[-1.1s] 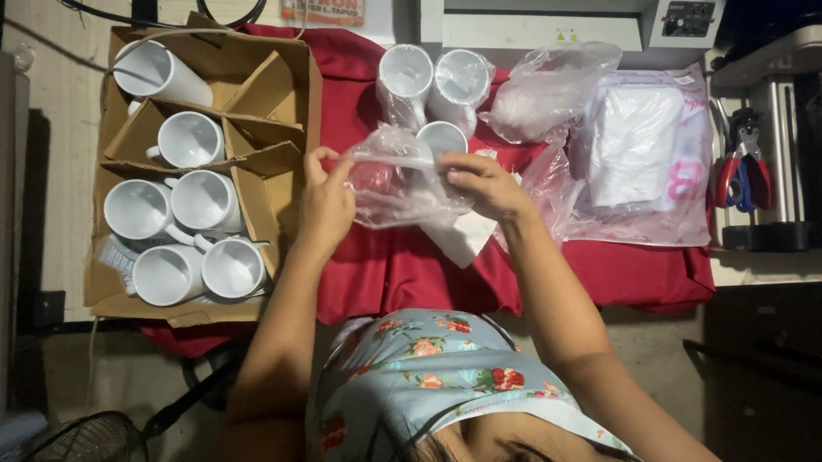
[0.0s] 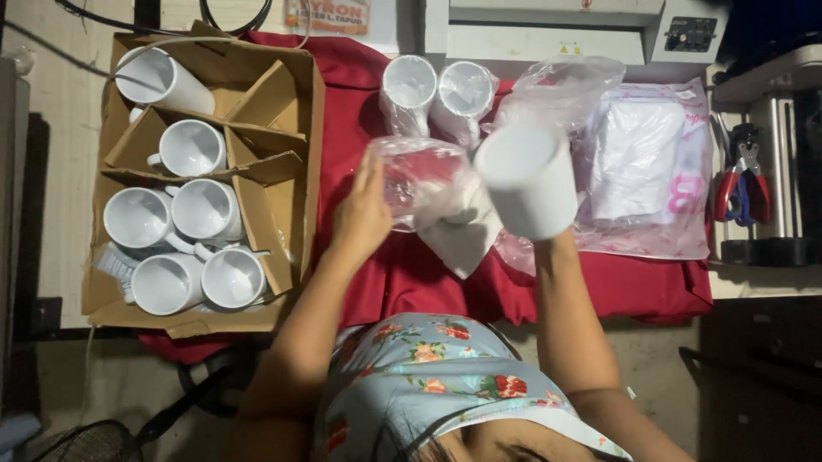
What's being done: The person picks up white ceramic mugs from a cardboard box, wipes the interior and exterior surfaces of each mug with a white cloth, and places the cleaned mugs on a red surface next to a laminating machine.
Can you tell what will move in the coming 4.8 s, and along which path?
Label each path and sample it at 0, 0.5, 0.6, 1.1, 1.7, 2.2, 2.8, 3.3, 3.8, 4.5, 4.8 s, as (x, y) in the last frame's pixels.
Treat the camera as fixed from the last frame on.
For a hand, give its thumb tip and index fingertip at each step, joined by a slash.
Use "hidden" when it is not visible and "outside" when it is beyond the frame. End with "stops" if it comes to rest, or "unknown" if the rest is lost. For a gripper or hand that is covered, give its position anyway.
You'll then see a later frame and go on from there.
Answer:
white ceramic mug: (527, 180) (449, 209) (442, 206) (433, 190) (425, 173) (443, 167) (436, 163) (434, 171) (438, 177) (436, 187) (427, 191)
clear plastic bag: (419, 182) (427, 165) (425, 166) (428, 194) (425, 180) (451, 168) (447, 161) (448, 166) (438, 177) (436, 190) (428, 194)
left hand: (377, 204)/(372, 150) (387, 217)/(405, 170) (389, 216)/(404, 171) (397, 202)/(406, 155) (388, 177)/(388, 125) (418, 193)/(415, 167) (434, 205)/(432, 177) (431, 203)/(427, 189) (436, 186)/(430, 190) (439, 191)/(432, 190) (427, 193)/(426, 182)
right hand: (504, 181)/(505, 163) (458, 195)/(456, 185) (460, 191)/(457, 180) (442, 166)/(452, 159) (440, 156)/(446, 150) (503, 137)/(500, 127) (475, 140)/(486, 138) (516, 125)/(509, 121) (439, 211)/(452, 188) (431, 225)/(434, 197) (431, 218)/(436, 207)

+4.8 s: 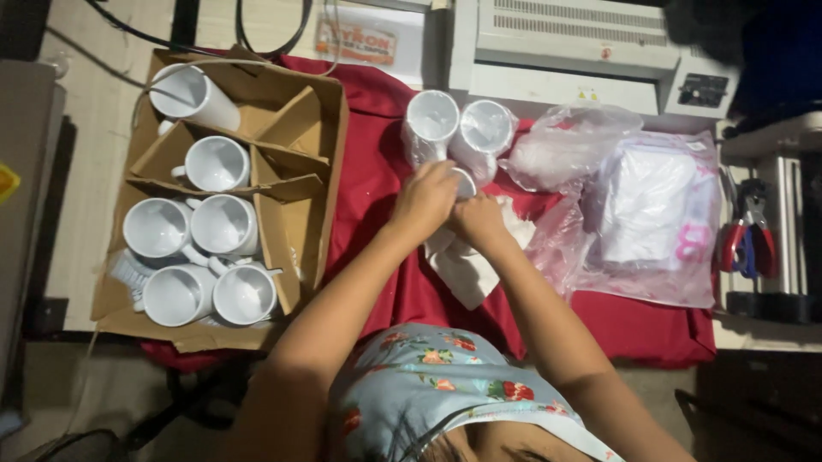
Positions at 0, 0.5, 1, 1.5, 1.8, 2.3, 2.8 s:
white ceramic mug: (452, 193) (399, 177) (395, 149) (383, 165) (376, 168) stops
clear plastic bag: (452, 195) (398, 178) (395, 150) (384, 169) (377, 172) stops
white ceramic mug: (218, 166) (218, 166) (218, 166) (218, 166) (218, 273) (181, 282) (412, 313)
left hand: (452, 193)/(453, 183) (398, 185)/(366, 161) (381, 159)/(375, 140) (329, 207)/(313, 188) (265, 246)/(205, 224) (257, 240)/(185, 202) (415, 271)/(450, 258)
right hand: (450, 221)/(457, 211) (407, 214)/(405, 203) (396, 177)/(396, 173) (384, 191)/(386, 170) (361, 257)/(356, 229) (356, 252)/(355, 227) (459, 238)/(440, 205)

